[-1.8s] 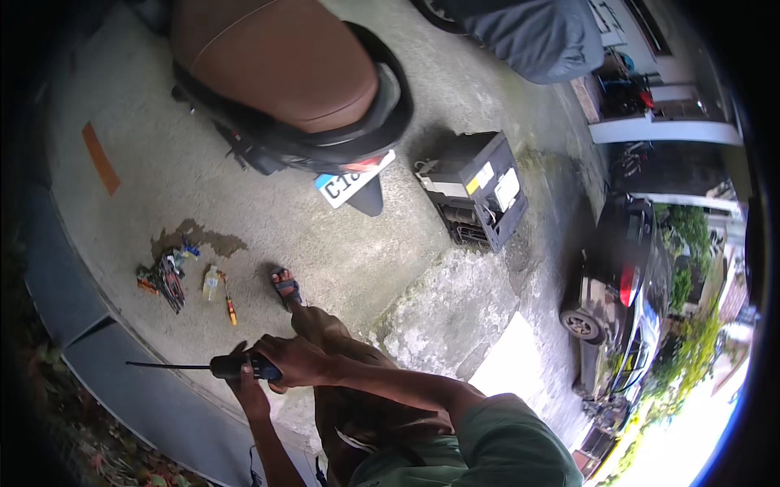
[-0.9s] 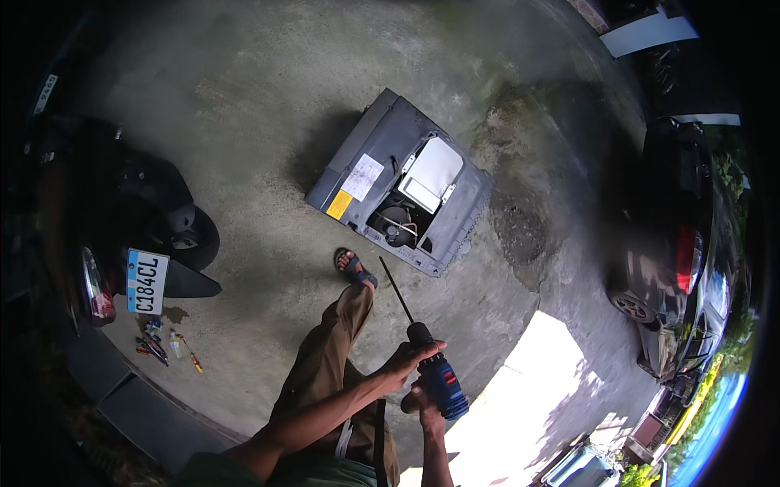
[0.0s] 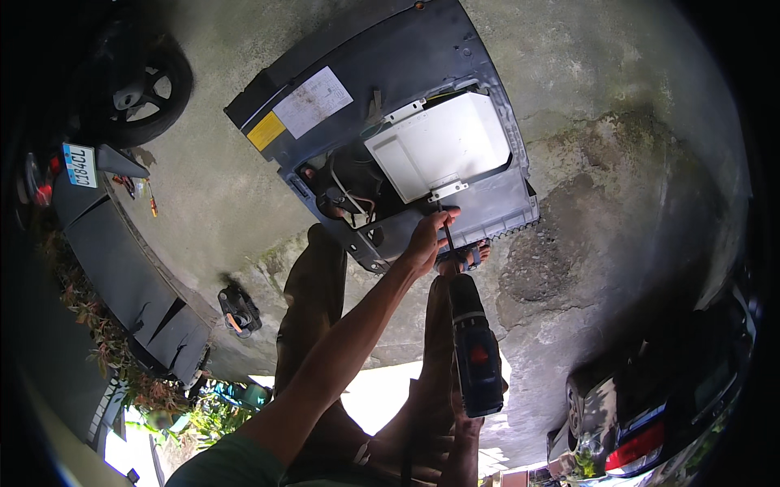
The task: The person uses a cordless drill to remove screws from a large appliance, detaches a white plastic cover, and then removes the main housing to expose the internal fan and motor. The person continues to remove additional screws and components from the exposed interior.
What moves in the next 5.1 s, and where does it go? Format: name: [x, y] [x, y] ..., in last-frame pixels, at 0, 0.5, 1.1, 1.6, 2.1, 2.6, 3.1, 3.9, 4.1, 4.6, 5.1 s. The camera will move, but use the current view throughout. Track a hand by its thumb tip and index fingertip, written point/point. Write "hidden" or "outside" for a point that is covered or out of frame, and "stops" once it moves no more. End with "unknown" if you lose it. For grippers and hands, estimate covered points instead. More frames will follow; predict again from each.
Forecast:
blue and orange cordless drill: [475, 347] [451, 340] [453, 343] [451, 346] [490, 342] [497, 338] [502, 329] [490, 337] [490, 338] [524, 280] [519, 233]
left hand: [444, 212]/[458, 214] [440, 207]/[454, 217] [434, 193]/[452, 200] [436, 191]/[448, 198] [441, 212]/[449, 209] [455, 202]/[461, 204] [457, 192]/[470, 196] [459, 187]/[464, 192] [461, 186]/[465, 191] [414, 151]/[418, 156] [428, 117]/[442, 113]
right hand: [455, 382]/[469, 365] [444, 352]/[473, 326] [451, 351]/[474, 322] [449, 357]/[477, 323] [483, 354]/[507, 327] [489, 348]/[517, 319] [487, 348]/[509, 322] [482, 349]/[516, 313] [482, 351]/[516, 315] [501, 309]/[529, 270] [501, 269]/[519, 233]

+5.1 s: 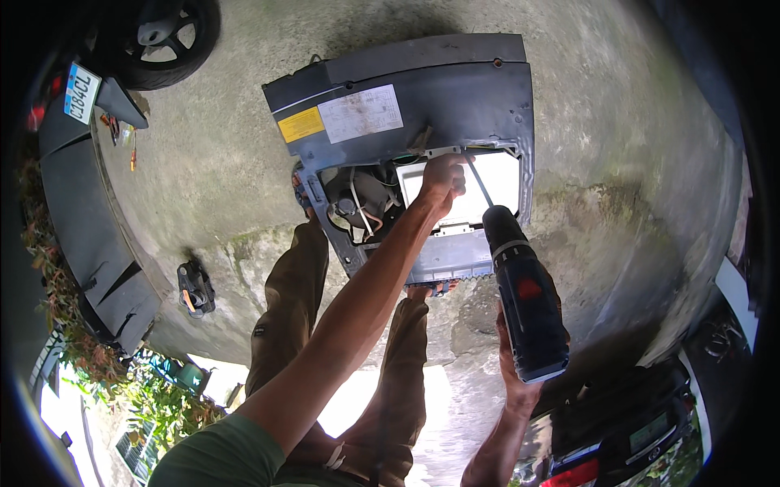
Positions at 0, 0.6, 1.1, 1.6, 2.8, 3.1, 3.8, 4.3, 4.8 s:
blue and orange cordless drill: [524, 290] [521, 278] [529, 263] [537, 271] [485, 282] [455, 280] [451, 288] [472, 311] [520, 367]
left hand: [458, 160]/[472, 160] [461, 149]/[476, 154] [457, 147]/[466, 149] [461, 147]/[468, 150] [418, 182]/[430, 186] [426, 168]/[436, 170] [422, 155]/[428, 155] [418, 155]/[422, 159] [407, 191]/[407, 205]
right hand: [504, 315]/[524, 289] [514, 302]/[546, 246] [523, 292]/[554, 223] [547, 292]/[558, 243] [490, 298]/[506, 254] [478, 306]/[494, 254] [464, 317]/[485, 247] [472, 336]/[501, 279] [524, 377]/[527, 346]

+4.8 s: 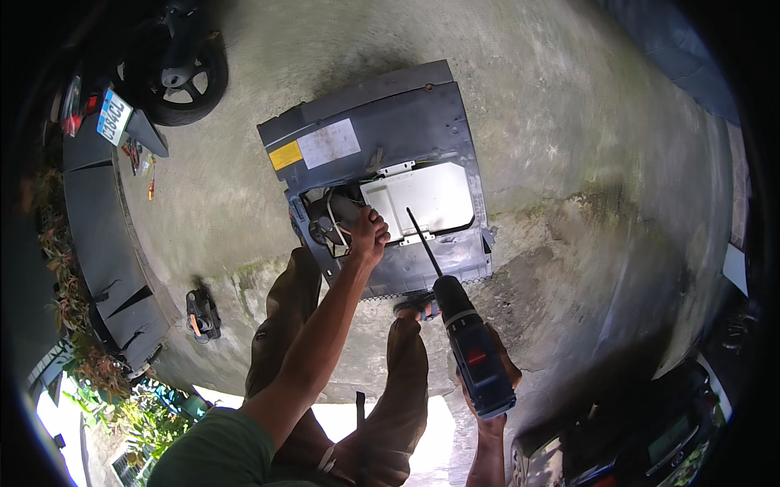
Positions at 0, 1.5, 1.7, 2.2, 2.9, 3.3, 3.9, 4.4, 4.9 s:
blue and orange cordless drill: [473, 347] [528, 125] stops
left hand: [373, 207]/[373, 218] [469, 245]/[473, 250] [450, 223]/[442, 229] [433, 178]/[403, 178] [409, 173]/[376, 180] stops
right hand: [481, 359]/[485, 331] [526, 128]/[521, 132] [524, 131]/[520, 132] [459, 188]/[456, 188] [458, 179]/[452, 178] [462, 190]/[457, 189] [450, 188]/[444, 180] [457, 204]/[449, 189] [461, 206]/[450, 194]

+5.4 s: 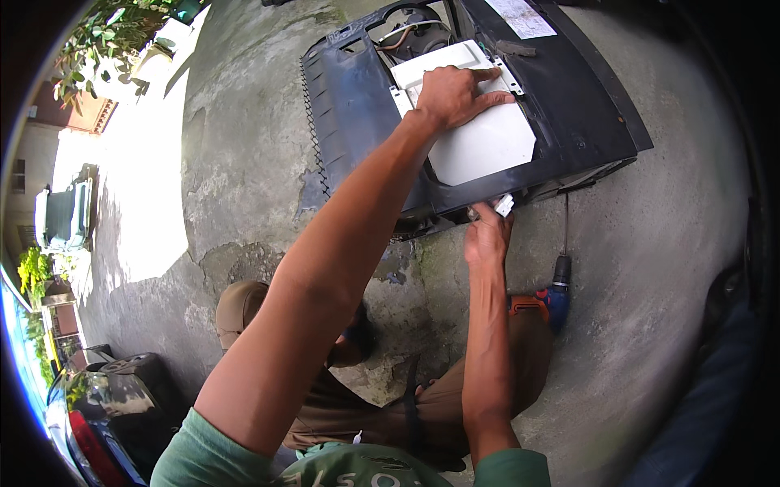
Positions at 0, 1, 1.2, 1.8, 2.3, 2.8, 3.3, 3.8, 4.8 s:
white-covered control box: [467, 119] [459, 114] [462, 115] [465, 114] [442, 111] [404, 34] [674, 342] stops
wire bundle with white connectors: [502, 206] [468, 262] stops
left hand: [513, 106]/[489, 78] [458, 75]/[424, 57] [456, 79]/[420, 58] [441, 64]/[417, 50] [404, 58]/[388, 48] outside [538, 234]/[501, 235] [573, 293]/[558, 294] [606, 362]/[618, 338]
right hand: [470, 193]/[486, 181] [493, 166]/[500, 160] [492, 173]/[502, 157] [490, 164]/[520, 156] [472, 209]/[475, 175] [517, 188]/[521, 145] [658, 376]/[662, 374] [663, 362]/[661, 366] [641, 350]/[638, 352]

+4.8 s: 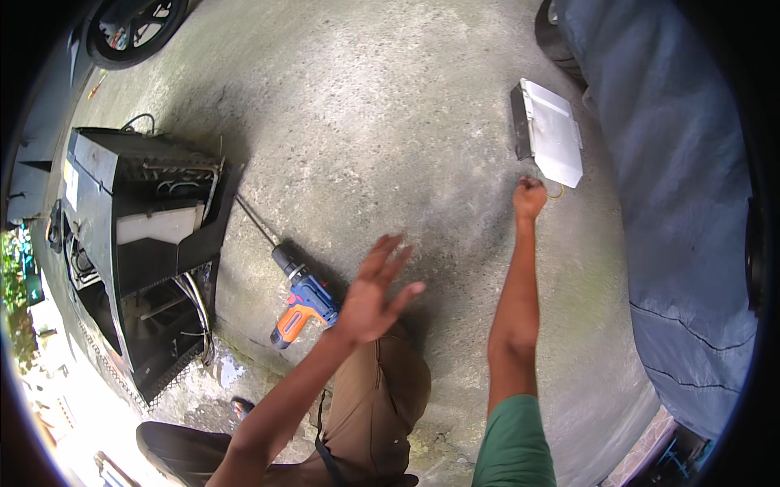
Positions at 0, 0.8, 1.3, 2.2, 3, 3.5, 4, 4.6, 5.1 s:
blue and orange cordless drill: [308, 296] [308, 296] [302, 289] [157, 424] [118, 392] [101, 379] [98, 364] [94, 347] [91, 339]
left hand: [417, 292]/[407, 251] [234, 388]/[226, 378] [196, 393]/[197, 388] [202, 346]/[201, 335] [190, 337]/[191, 331] stops
right hand: [524, 179]/[526, 184] [311, 308]/[332, 300] [320, 274]/[321, 270] [203, 430]/[202, 419] [144, 394]/[130, 379] [119, 382]/[108, 375] [100, 368]/[85, 341] [90, 353]/[87, 325] [81, 345]/[86, 319]

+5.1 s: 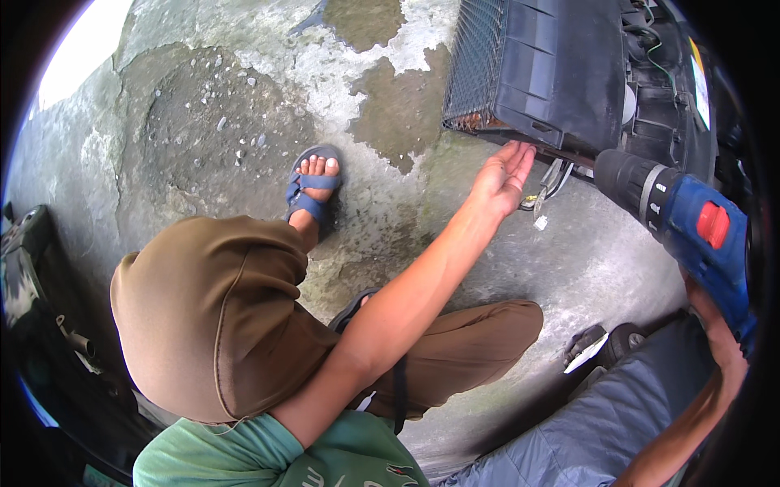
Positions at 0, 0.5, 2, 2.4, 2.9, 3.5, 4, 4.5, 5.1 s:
blue and orange cordless drill: [695, 223] [692, 239] [695, 262] [689, 272] [708, 249] [710, 264] [708, 289] [703, 255] [688, 259]
left hand: [513, 142]/[515, 142] [502, 142]/[508, 140] [632, 170]/[627, 183] [590, 175]/[589, 185] [584, 170]/[572, 175] [580, 170]/[573, 174] [589, 169]/[588, 178] [592, 146]/[597, 161] [611, 137]/[613, 158]
right hand: [703, 279]/[698, 256] [697, 308]/[698, 275] [690, 289]/[706, 254] [681, 302]/[702, 260] [707, 276]/[713, 241] [708, 283]/[711, 253] [708, 295]/[706, 278] [703, 264]/[705, 252] [685, 265]/[691, 265]

